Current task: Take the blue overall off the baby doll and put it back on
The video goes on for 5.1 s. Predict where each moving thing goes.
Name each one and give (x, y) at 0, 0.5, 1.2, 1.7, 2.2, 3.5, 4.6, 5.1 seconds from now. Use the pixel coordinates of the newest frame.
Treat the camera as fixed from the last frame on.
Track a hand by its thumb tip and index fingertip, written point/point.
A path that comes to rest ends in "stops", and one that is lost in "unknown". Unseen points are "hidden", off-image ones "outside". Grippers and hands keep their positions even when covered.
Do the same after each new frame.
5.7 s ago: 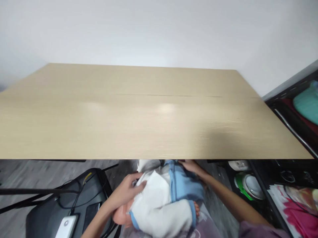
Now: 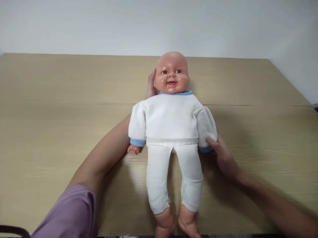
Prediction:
baby doll in white top: (172, 138) (171, 137) (169, 133) (169, 132) (169, 132) (168, 127) (169, 121) (169, 121)
blue doll overall: hidden hidden hidden hidden hidden hidden (199, 234) (194, 200)
right hand: (205, 136)/(199, 131) (196, 143)/(201, 125) (195, 146)/(206, 122) (195, 146)/(206, 122) (195, 145)/(206, 122) (196, 144)/(204, 120) (233, 234)/outside (212, 211)/(210, 198)

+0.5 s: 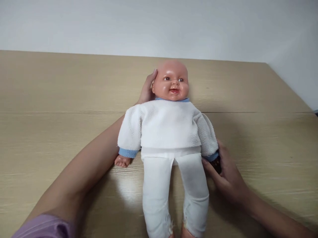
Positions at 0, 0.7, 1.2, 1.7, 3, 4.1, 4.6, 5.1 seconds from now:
baby doll in white top: (171, 149) (169, 144) (169, 144) (169, 144) (168, 137) (169, 132) stops
blue doll overall: hidden hidden hidden hidden hidden outside (198, 218) outside
left hand: (154, 69)/(169, 72) (150, 69)/(168, 76) (153, 68)/(167, 73) (155, 68)/(169, 75) (152, 75)/(161, 79) unknown
right hand: (202, 159)/(206, 137) (201, 163)/(213, 134) (201, 163)/(213, 134) (201, 162)/(212, 134) (202, 159)/(210, 132) outside (218, 231)/(215, 215) outside/(215, 225)

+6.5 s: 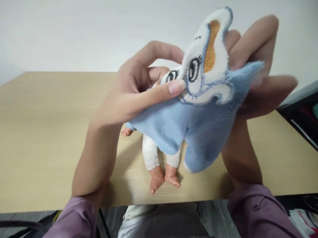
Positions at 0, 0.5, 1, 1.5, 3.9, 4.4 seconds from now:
blue doll overall: (194, 112) (171, 106) (171, 112) (166, 120) (163, 108) (159, 115)
left hand: (190, 83)/(185, 63) (177, 78)/(169, 55) (164, 85)/(171, 77) (146, 66)/(156, 69) (145, 105)/(152, 77) (161, 93)/(155, 98)

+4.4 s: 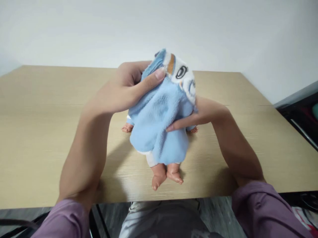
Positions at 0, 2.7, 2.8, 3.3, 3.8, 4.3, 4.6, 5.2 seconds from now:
blue doll overall: (163, 109) (184, 97) (181, 94) (183, 87) (187, 97) (171, 157) (166, 166) (164, 150)

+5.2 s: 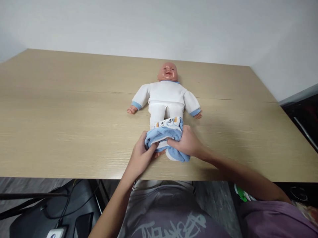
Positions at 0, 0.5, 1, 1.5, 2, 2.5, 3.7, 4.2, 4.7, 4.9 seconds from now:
blue doll overall: (167, 137) (163, 148) (163, 147) (165, 141) (164, 138) (164, 136) hidden hidden (172, 147) (172, 142)
left hand: (158, 140)/(157, 138) (155, 156)/(154, 153) (153, 157)/(153, 153) (157, 149)/(150, 142) (151, 144)/(146, 134) (149, 137)/(147, 132) unknown
right hand: (167, 139)/(165, 135) (162, 149)/(174, 149) (161, 149)/(168, 146) (165, 146)/(164, 141) (165, 143)/(160, 134) (166, 145)/(164, 121) unknown

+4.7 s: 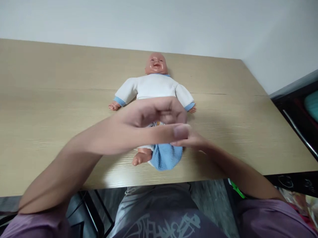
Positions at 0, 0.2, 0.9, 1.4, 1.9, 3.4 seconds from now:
blue doll overall: (164, 149) (163, 144) (162, 143) (162, 143) (162, 143) (163, 138)
left hand: (192, 133)/(180, 137) (178, 133)/(173, 121) (162, 149)/(165, 142) (162, 148)/(169, 135) (163, 141)/(164, 135) (159, 146)/(171, 137)
right hand: (170, 145)/(166, 132) (175, 141)/(175, 132) (174, 129)/(173, 132) (174, 137)/(169, 134) (178, 163)/(178, 156) (187, 151)/(173, 146)

